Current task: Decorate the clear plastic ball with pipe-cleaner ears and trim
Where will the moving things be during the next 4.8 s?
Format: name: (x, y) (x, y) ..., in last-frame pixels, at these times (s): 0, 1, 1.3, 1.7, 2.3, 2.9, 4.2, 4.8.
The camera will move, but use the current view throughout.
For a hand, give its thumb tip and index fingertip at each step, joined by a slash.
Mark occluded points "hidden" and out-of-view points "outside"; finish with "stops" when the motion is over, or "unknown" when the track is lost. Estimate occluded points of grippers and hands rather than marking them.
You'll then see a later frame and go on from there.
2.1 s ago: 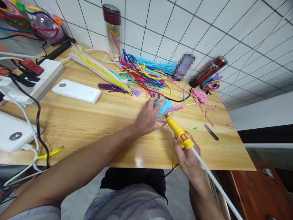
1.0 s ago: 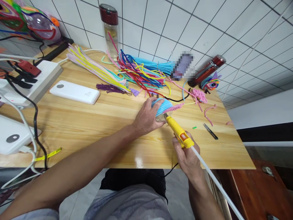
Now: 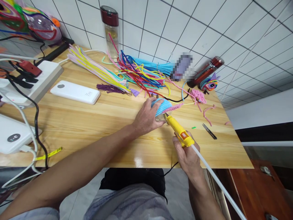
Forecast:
yellow hot glue gun: (180, 131) (179, 132) (188, 129) (187, 126) (186, 127) (186, 128) (185, 126) (182, 127)
right hand: (176, 137)/(174, 135) (175, 137)/(173, 136) (179, 135)/(178, 133) (179, 132)/(177, 128) (180, 132)/(176, 127) (182, 132)/(178, 133) (179, 132)/(177, 131) (177, 133)/(176, 132)

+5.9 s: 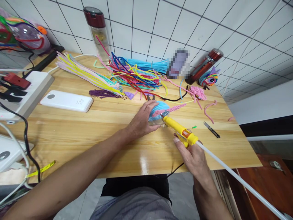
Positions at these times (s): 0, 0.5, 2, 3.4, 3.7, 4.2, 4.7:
yellow hot glue gun: (180, 130) (183, 129) (186, 128) (185, 127) stops
right hand: (175, 138)/(174, 135) (177, 136)/(176, 136) (179, 135)/(179, 133) (181, 133)/(180, 134) (180, 133)/(178, 132) (181, 133)/(179, 132) (181, 132)/(177, 128)

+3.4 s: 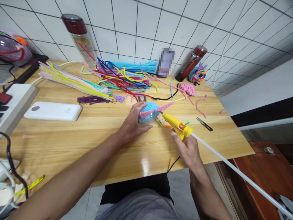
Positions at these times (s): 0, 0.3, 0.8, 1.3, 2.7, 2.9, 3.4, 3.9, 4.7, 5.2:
clear plastic ball with blue trim and pink ears: (149, 114) (149, 114) (148, 113) (148, 113) (147, 113) (147, 113) (143, 107) (129, 96) (143, 109) (148, 113)
yellow hot glue gun: (177, 125) (176, 124) (176, 124) (175, 124) (173, 123) (173, 123) (183, 126) (159, 139) stops
orange pipe cleaner: (168, 126) (168, 126) (168, 126) (168, 126) (168, 126) (168, 126) (168, 126) (168, 126) (173, 123) (157, 110)
left hand: (150, 125)/(148, 104) (150, 125)/(148, 104) (150, 125)/(147, 104) (149, 124)/(147, 104) (149, 124)/(146, 104) (149, 124)/(146, 104) (147, 116)/(135, 101) (136, 104)/(119, 91) (148, 119)/(140, 103) (151, 122)/(148, 103)
right hand: (172, 131)/(172, 132) (171, 131)/(170, 131) (172, 131)/(171, 130) (172, 130)/(169, 126) (171, 129)/(169, 129) (172, 129)/(169, 130) (181, 133)/(175, 127) (164, 144)/(159, 143) (177, 124)/(176, 126) (162, 108)/(158, 108)

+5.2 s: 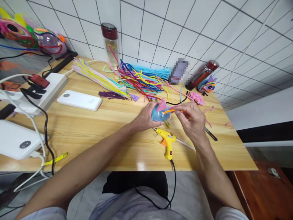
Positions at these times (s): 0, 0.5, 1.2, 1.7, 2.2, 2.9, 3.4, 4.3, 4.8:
orange pipe cleaner: (172, 111) (163, 112) (160, 112) (160, 112) (161, 112) (162, 112) (162, 112) (165, 111) (164, 111)
left hand: (162, 123)/(161, 105) (163, 123)/(164, 105) (163, 124)/(164, 106) (163, 124)/(164, 106) (156, 114)/(164, 106) (156, 115)/(164, 108) (156, 116)/(165, 109) (159, 112)/(162, 108) (159, 113)/(161, 109)
right hand: (176, 110)/(172, 110) (169, 111)/(167, 112) (166, 112)/(164, 113) (164, 113)/(163, 113) (165, 112)/(163, 113) (165, 112)/(163, 112) (167, 111)/(166, 112) (164, 118)/(163, 113) (163, 119)/(162, 113)

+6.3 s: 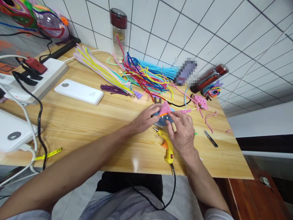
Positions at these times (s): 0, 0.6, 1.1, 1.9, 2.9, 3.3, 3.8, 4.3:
orange pipe cleaner: (166, 114) (165, 114) (166, 114) (168, 113) (173, 118) (172, 120) (169, 117) (170, 114)
left hand: (159, 118)/(167, 114) (161, 116)/(169, 114) (161, 117)/(167, 116) (165, 115)/(167, 110) (170, 119)/(163, 113) (168, 119)/(163, 113) (167, 117)/(162, 111) (168, 114)/(161, 110)
right hand: (168, 120)/(166, 114) (168, 120)/(167, 114) (168, 120)/(167, 114) (168, 121)/(168, 111) (176, 119)/(175, 120) (175, 118)/(174, 121) (171, 123)/(170, 119) (166, 124)/(171, 116)

